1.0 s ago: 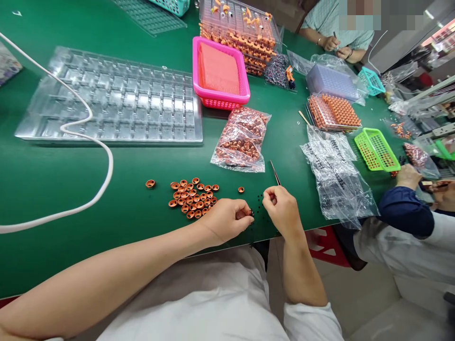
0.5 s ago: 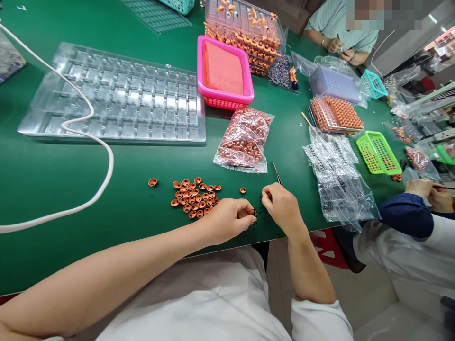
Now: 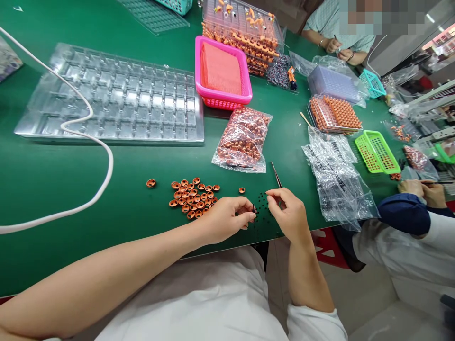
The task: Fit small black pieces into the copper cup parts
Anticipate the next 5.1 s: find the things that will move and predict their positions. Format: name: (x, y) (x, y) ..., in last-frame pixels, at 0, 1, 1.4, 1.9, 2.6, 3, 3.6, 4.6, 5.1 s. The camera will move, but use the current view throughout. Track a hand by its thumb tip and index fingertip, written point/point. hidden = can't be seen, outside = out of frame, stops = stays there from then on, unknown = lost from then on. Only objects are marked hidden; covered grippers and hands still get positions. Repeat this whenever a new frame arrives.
tiny black piece: (265, 193) (258, 211) (253, 213) hidden hidden hidden hidden hidden hidden
tiny black piece: hidden hidden hidden hidden (262, 194) (258, 210) (254, 212) hidden hidden
tiny black piece: hidden hidden hidden hidden hidden hidden hidden (258, 199) (256, 213)
right hand: (271, 198)/(266, 197) (261, 213)/(260, 217) (262, 211)/(258, 217) (264, 197)/(261, 201) (268, 198)/(261, 198) (260, 212)/(259, 214) (261, 212)/(258, 218) (264, 204)/(257, 202) (260, 214)/(259, 219)

